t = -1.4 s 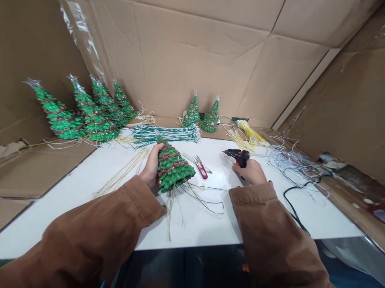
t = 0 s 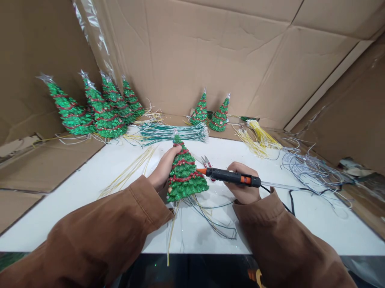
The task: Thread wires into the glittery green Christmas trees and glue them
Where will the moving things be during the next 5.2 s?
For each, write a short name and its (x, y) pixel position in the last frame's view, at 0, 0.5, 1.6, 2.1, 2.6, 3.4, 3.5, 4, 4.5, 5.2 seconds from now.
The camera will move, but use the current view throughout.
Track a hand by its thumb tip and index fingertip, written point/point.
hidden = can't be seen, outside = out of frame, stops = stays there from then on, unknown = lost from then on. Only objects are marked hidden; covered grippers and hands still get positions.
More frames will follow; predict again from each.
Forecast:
glittery green Christmas tree with red garland: (185, 174) (184, 173) (184, 169) (190, 172) (193, 176) (194, 179) stops
black hot glue gun with orange nozzle: (233, 177) (233, 177) (233, 159) stops
left hand: (182, 149)/(185, 156) (183, 148)/(185, 155) (180, 150)/(185, 154) (183, 153)/(186, 162) (188, 156)/(189, 167) (205, 181)/(202, 171) (204, 181)/(200, 173) (204, 183)/(197, 175) (205, 182)/(196, 175) (198, 197)/(200, 167)
right hand: (224, 175)/(231, 183) (225, 176)/(231, 183) (230, 171)/(243, 164) (197, 189)/(198, 200) (200, 188)/(201, 198) (193, 189)/(197, 198) (193, 189)/(197, 199) (192, 191)/(196, 204) (197, 194)/(200, 205) (197, 210)/(204, 218)

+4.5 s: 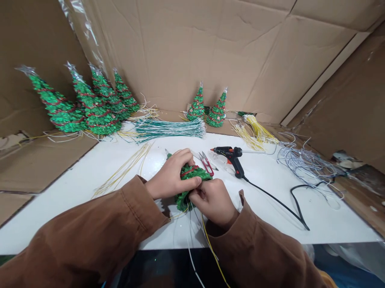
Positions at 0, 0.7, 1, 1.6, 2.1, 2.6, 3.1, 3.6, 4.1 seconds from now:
glittery green Christmas tree with red garland: (191, 176) (189, 177) (184, 179) (182, 167) (182, 169) (184, 172) stops
left hand: (203, 178)/(193, 171) (196, 194)/(197, 163) (185, 194)/(192, 169) (170, 152)/(179, 154) (180, 158)/(182, 156) (180, 164)/(185, 156) (182, 167)/(187, 157) (181, 174)/(188, 155) (183, 174)/(189, 156)
right hand: (194, 190)/(198, 201) (195, 206)/(202, 213) (204, 200)/(210, 211) (202, 167)/(204, 182) (196, 179)/(198, 193) (192, 173)/(199, 188) (188, 173)/(183, 179) (186, 170)/(183, 173) (186, 174)/(184, 177)

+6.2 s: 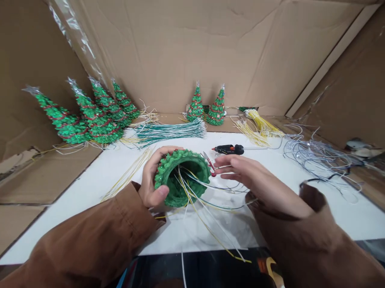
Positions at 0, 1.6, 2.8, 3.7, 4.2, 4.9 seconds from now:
glittery green Christmas tree with red garland: (181, 176) (196, 160) (198, 161) (194, 162) (195, 162) (197, 160)
left hand: (169, 194)/(178, 153) (193, 198)/(195, 178) unknown
right hand: (224, 160)/(214, 165) (202, 182)/(201, 151) (202, 199)/(208, 149) (195, 197)/(205, 151) (195, 197)/(205, 152) (199, 193)/(207, 152)

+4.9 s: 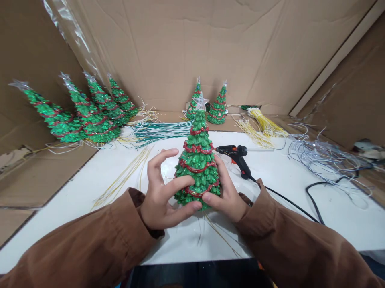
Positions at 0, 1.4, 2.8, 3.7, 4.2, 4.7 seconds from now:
glittery green Christmas tree with red garland: (198, 162) (198, 165) (190, 165) (179, 179) (185, 167) (190, 168)
left hand: (198, 200)/(194, 184) (196, 210)/(192, 198) (172, 155)/(184, 150) (155, 155)/(178, 152) (172, 154)/(180, 142) (146, 161)/(139, 165)
right hand: (200, 199)/(209, 153) (201, 210)/(209, 157) (197, 199)/(205, 158) (197, 220)/(190, 168) (190, 206)/(195, 161) (192, 198)/(198, 158)

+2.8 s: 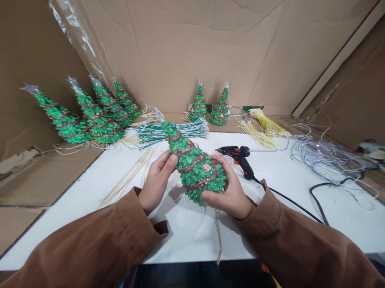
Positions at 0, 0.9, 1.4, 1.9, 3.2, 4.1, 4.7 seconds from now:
glittery green Christmas tree with red garland: (192, 166) (181, 179) (187, 168) (192, 169) (193, 160) (193, 160) (191, 169)
yellow wire with white tips: hidden hidden hidden hidden (225, 206) (249, 180) (263, 171)
left hand: (174, 156)/(186, 151) (159, 156)/(180, 153) (175, 154)/(183, 143) (149, 162)/(142, 166) unknown
right hand: (200, 199)/(207, 159) (199, 220)/(193, 168) (192, 206)/(197, 162) (194, 198)/(200, 159) (202, 201)/(197, 192) (217, 177)/(212, 181) (222, 177)/(220, 183)

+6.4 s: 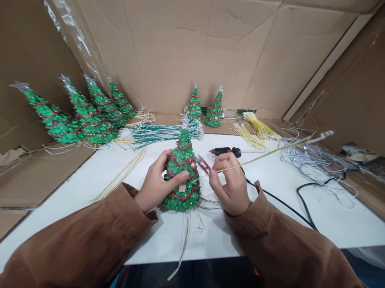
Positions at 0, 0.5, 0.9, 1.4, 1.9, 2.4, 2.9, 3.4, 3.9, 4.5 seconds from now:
glittery green Christmas tree with red garland: (183, 172) (181, 172) (176, 167) (183, 171) (186, 171) (174, 167) (178, 182) (176, 176) (176, 177) (178, 179)
black hot glue gun with orange nozzle: (229, 151) (229, 151) (229, 151) (229, 151) (229, 151) (229, 151) (229, 151) (230, 155) (235, 161) (228, 169)
yellow wire with white tips: (259, 157) (236, 219) (195, 190) (198, 196) (210, 198) (186, 205) (183, 235) (190, 231) stops
left hand: (189, 173)/(182, 153) (187, 170)/(181, 153) (170, 151)/(181, 156) (172, 152)/(183, 158) (179, 154)/(187, 160) (164, 148)/(177, 149) (175, 160)/(178, 156) (175, 160)/(177, 155) (178, 161)/(180, 156) (181, 162)/(182, 159)
right hand: (213, 171)/(212, 177) (201, 182)/(198, 184) (197, 180)/(196, 182) (192, 182)/(189, 176) (191, 175)/(190, 183) (192, 207)/(202, 217) (289, 227)/(267, 231) (226, 167)/(234, 165) (221, 165)/(227, 167) (217, 172)/(228, 178)

